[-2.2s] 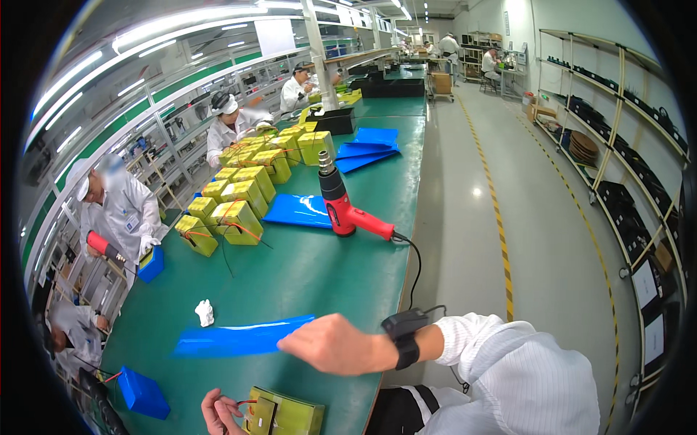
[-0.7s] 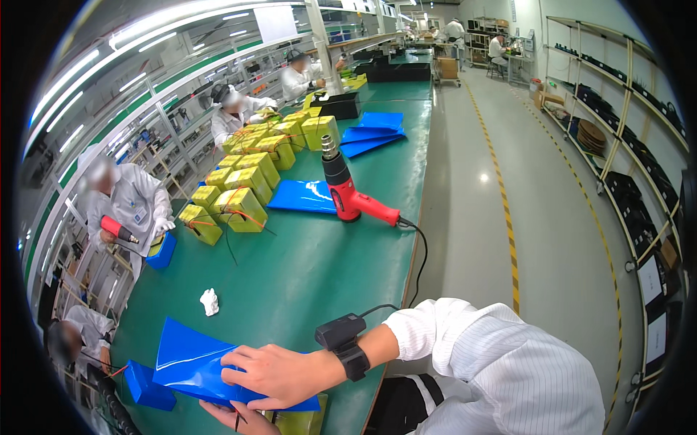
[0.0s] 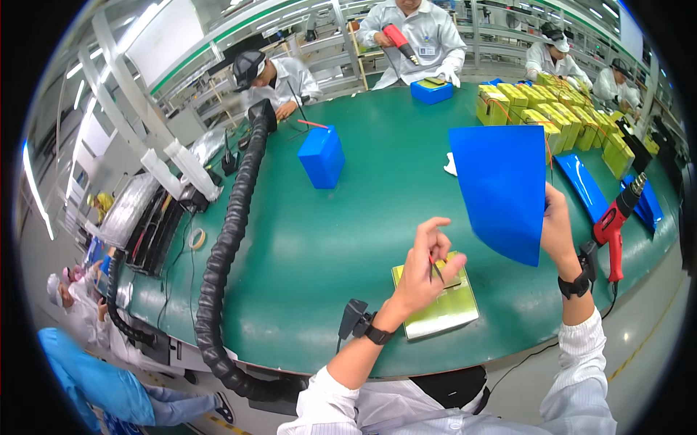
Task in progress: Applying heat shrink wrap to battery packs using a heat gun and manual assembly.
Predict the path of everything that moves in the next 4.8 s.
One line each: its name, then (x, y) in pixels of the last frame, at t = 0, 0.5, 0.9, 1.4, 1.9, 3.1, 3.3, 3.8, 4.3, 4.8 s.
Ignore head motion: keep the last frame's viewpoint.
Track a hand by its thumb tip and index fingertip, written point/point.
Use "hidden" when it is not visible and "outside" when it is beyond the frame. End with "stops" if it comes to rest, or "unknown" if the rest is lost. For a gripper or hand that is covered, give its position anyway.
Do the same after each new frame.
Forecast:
blue heat shrink sleeve: (502, 190) (504, 195) (506, 215) (497, 209) (489, 216) (489, 205) (490, 197) (484, 218) (477, 263) (483, 267)
left hand: (463, 260)/(445, 216) (444, 227)/(451, 212) (452, 232)/(460, 221) (454, 216)/(463, 217) (442, 217)/(452, 217) (418, 216)/(422, 210) (414, 221)/(422, 209) (433, 248)/(444, 243) (424, 245)/(431, 238) (410, 247)/(404, 224)
right hand: (516, 208)/(518, 192) (522, 245)/(527, 189) (521, 260)/(524, 179) (526, 271)/(523, 190) (521, 283)/(521, 215) (507, 241)/(500, 216) (513, 236)/(505, 219) (499, 237)/(518, 230) (465, 219)/(500, 232) (445, 212)/(489, 229)

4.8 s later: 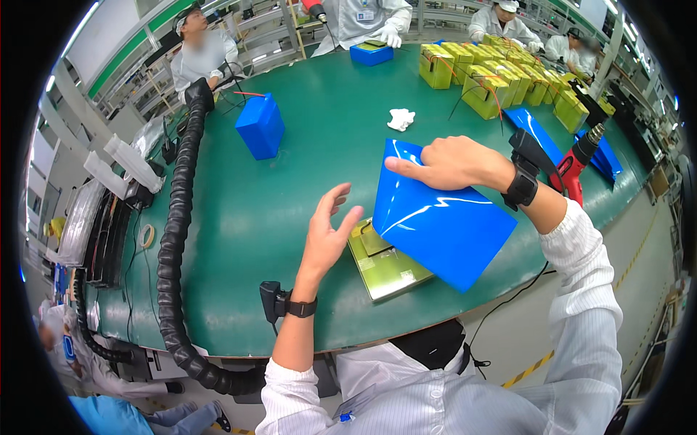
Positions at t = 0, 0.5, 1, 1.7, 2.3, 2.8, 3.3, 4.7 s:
blue heat shrink sleeve: (441, 223) (424, 227) (384, 200) (393, 208) (394, 222) (388, 220) (385, 228) (386, 237)
left hand: (358, 209)/(349, 185) (405, 213)/(388, 163) (347, 213)/(316, 182) (332, 217)/(325, 194) (353, 226)/(342, 199) (342, 193)/(345, 193) (331, 192)/(339, 197) (338, 234)/(343, 207)
right hand: (392, 167)/(442, 183) (370, 173)/(400, 180) (393, 145)/(415, 168) (426, 172)/(485, 174) (458, 242)/(469, 214) (456, 265)/(458, 250) (432, 271)/(415, 256) (426, 286)/(436, 265)

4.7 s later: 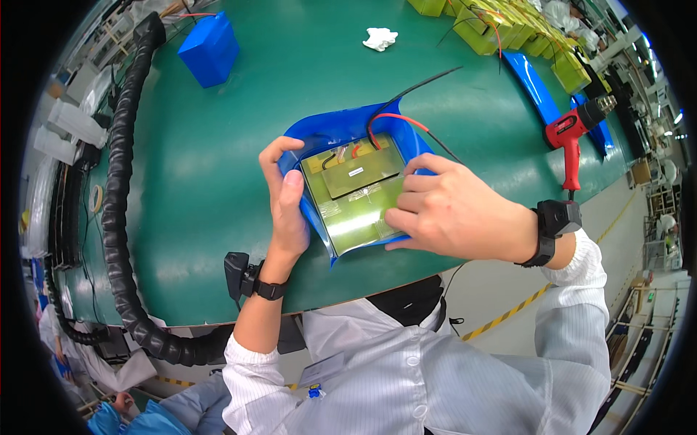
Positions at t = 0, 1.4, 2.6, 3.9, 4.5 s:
blue heat shrink sleeve: (354, 179) (348, 177) (349, 209) (374, 192) (396, 187)
yellow battery pack with red and black wires: (357, 194) (345, 190) (351, 212) hidden hidden
left hand: (289, 177)/(297, 138) (305, 174)/(295, 150) (275, 206)/(299, 187) (311, 177)/(316, 123) (319, 160)/(339, 154)
right hand: (403, 245)/(418, 219) (398, 155)/(368, 135) (417, 157)/(381, 142) (463, 147)/(439, 120) (495, 264)/(488, 246)

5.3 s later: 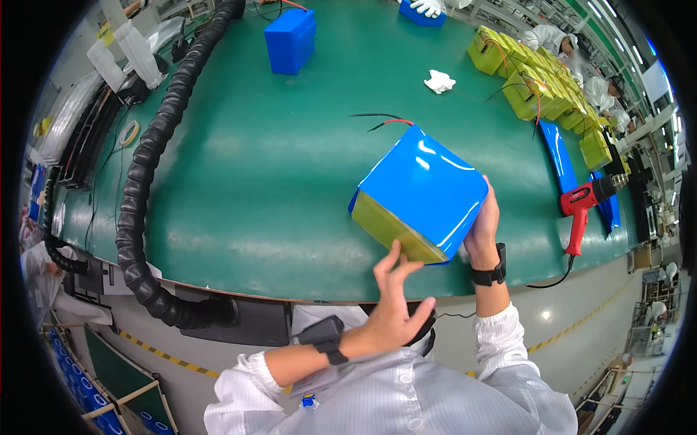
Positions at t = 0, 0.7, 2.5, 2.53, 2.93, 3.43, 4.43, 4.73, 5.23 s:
blue heat shrink sleeve: (423, 190) (423, 170) (430, 157) (430, 158) (425, 156) (430, 160) (406, 154) (419, 154) (442, 159)
yellow battery pack with red and black wires: (397, 223) (415, 213) (426, 193) (426, 194) (425, 199) (428, 200) (404, 189) (405, 178) (406, 164)
left hand: (423, 293)/(404, 257) (373, 222)/(363, 203) (391, 198)/(378, 185) (395, 197)/(381, 179) (405, 201)/(394, 160) (400, 199)/(376, 159) (379, 201)/(368, 201) (453, 251)/(423, 210) (345, 188)/(352, 184)
right hand: (482, 184)/(466, 175) (425, 236)/(435, 229) (446, 198)/(483, 176) (451, 194)/(498, 165) (442, 191)/(434, 165) (450, 191)/(481, 154) (427, 201)/(441, 187) (447, 167)/(451, 147) (466, 182)/(463, 176)

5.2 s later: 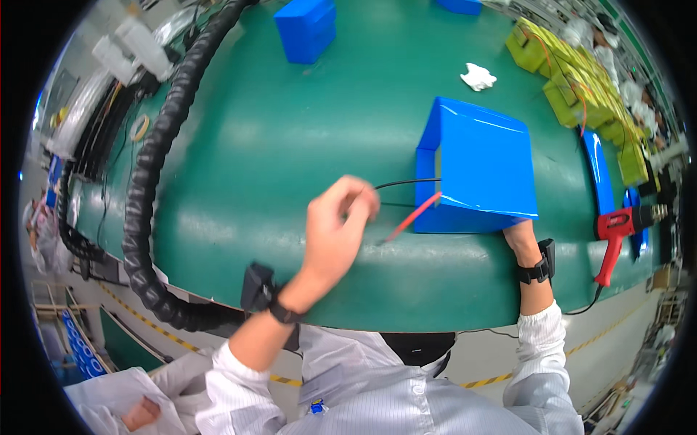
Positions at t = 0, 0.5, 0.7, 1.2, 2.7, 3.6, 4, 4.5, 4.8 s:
blue heat shrink sleeve: (479, 166) (504, 168) (507, 172) (501, 179) (461, 175) (501, 182) (422, 168) (333, 151) (332, 152)
yellow battery pack with red and black wires: (439, 169) (473, 181) (474, 186) (463, 189) hidden (457, 194) (415, 186) (359, 178) (359, 180)
left hand: (367, 202)/(375, 197) (438, 207)/(436, 160) (435, 220)/(433, 159) (433, 226)/(436, 158) (408, 217)/(420, 185) (435, 231)/(433, 159) (358, 195)/(369, 173) (257, 178)/(254, 164) (253, 174)/(248, 160)
right hand: (503, 194)/(500, 187) (500, 209)/(499, 201) (500, 215)/(499, 206) (495, 215)/(496, 206) (484, 217)/(488, 200) (521, 243)/(526, 223) (440, 232)/(448, 194) (429, 211)/(445, 174) (415, 222)/(444, 172)

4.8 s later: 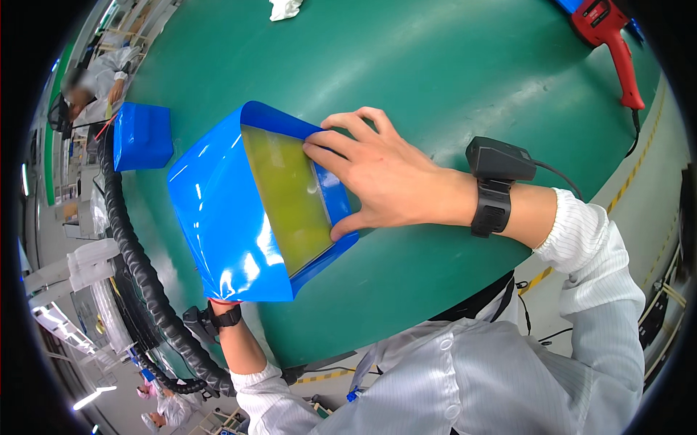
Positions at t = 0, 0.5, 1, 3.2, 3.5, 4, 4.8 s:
blue heat shrink sleeve: (245, 203) (244, 196) (240, 188) (330, 120) (304, 147) (299, 155) (323, 138)
yellow battery pack with red and black wires: (288, 198) (294, 189) (285, 184) (330, 163) (306, 187) (292, 187) hidden
left hand: (230, 256)/(219, 247) (229, 251)/(216, 241) (230, 228)/(215, 218) (317, 217)/(285, 193) (306, 235)/(268, 200) (366, 284)/(279, 229) (355, 239)/(264, 170)
right hand: (335, 221)/(317, 149) (338, 222)/(319, 148) (335, 223)/(314, 146) (500, 28)/(391, 18) (378, 55)/(360, 54) (361, 58)/(359, 73) (427, 199)/(399, 132)

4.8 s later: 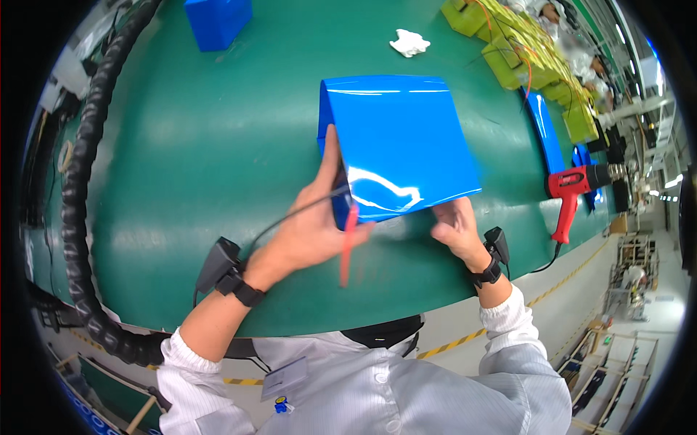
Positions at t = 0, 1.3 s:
left hand: (373, 226)/(334, 131) (369, 194)/(321, 149)
right hand: (431, 226)/(431, 178) (411, 205)/(404, 181)

